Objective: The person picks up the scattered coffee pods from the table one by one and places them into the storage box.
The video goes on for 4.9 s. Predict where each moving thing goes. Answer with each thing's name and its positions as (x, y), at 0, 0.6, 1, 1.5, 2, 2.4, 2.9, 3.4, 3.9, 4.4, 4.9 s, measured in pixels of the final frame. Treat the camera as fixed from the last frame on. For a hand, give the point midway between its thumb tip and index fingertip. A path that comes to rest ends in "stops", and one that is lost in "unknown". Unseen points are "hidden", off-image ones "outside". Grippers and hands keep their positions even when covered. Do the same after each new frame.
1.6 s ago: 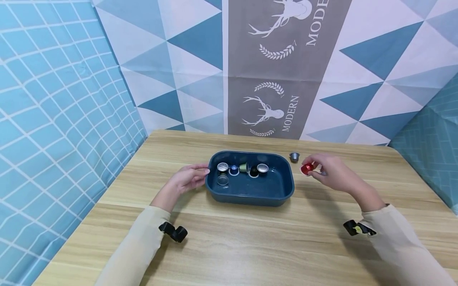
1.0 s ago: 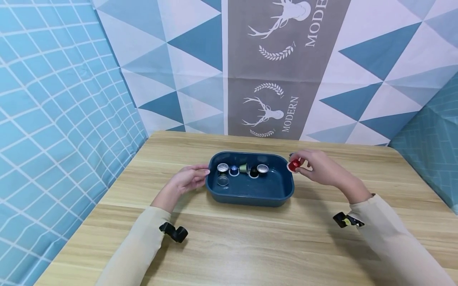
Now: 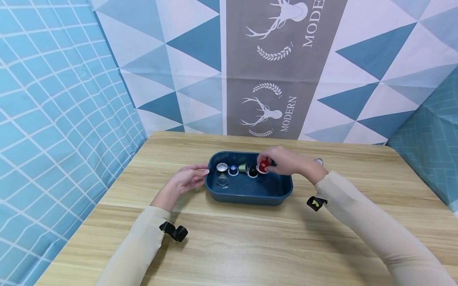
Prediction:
red coffee pod: (263, 167) (253, 166) (245, 170) (238, 175) (235, 178) stops
right hand: (258, 168) (248, 168) (240, 172) (234, 176) (229, 178) (233, 176) (243, 178) (249, 178) (257, 179) (274, 176) (302, 173)

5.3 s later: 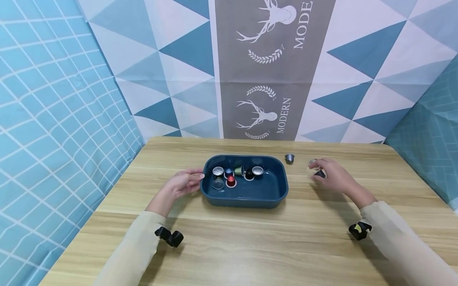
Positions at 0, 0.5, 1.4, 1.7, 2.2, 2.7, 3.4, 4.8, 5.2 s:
dark gray coffee pod: (320, 174) (321, 174) (323, 173) (324, 173) (324, 173) (323, 176) (325, 174) (309, 169) (305, 168)
right hand: (309, 172) (315, 175) (316, 177) (316, 176) (316, 175) (315, 179) (317, 178) (300, 170) (296, 169)

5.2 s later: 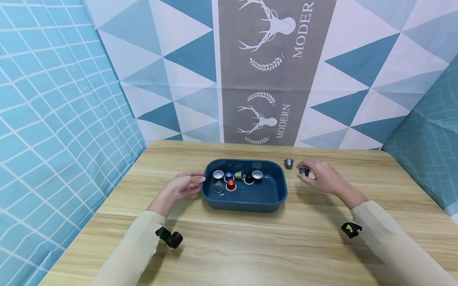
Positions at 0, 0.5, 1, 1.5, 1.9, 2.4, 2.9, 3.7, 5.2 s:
dark gray coffee pod: (304, 172) (298, 169) (290, 168) (278, 170) (271, 169) (261, 170) (250, 170) (240, 175) hidden
right hand: (295, 173) (289, 170) (281, 171) (269, 173) (261, 174) (250, 175) (241, 174) (234, 179) (228, 186)

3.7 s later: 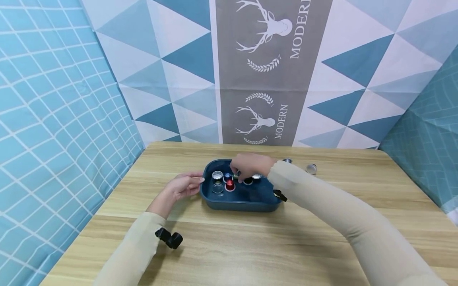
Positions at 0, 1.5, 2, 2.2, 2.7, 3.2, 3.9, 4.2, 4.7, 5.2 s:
dark gray coffee pod: (239, 175) hidden (236, 186) stops
right hand: (234, 179) (227, 186) (236, 174) (243, 169) (265, 162) (275, 164) (296, 167) (304, 170) (306, 170) (306, 173)

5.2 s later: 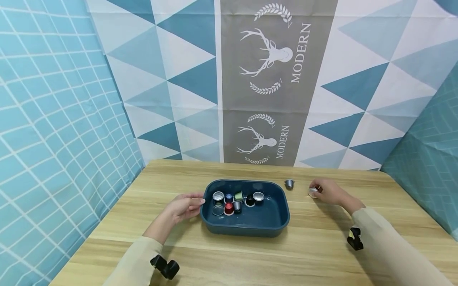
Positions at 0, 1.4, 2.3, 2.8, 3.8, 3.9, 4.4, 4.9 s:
clear coffee pod: (313, 191) (307, 194) (296, 193) (287, 193) (266, 194) (263, 194) (256, 198) (251, 201)
right hand: (308, 192) (300, 194) (288, 193) (281, 193) (259, 196) (256, 197) (251, 202) (244, 203)

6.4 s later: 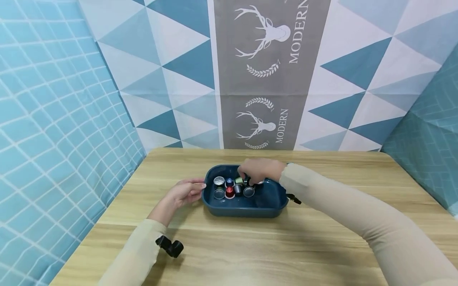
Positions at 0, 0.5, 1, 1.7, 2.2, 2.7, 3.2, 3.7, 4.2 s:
right hand: (244, 183) (254, 166) (269, 161) (283, 170) (285, 173) (281, 175) (282, 172) (281, 171) (276, 171)

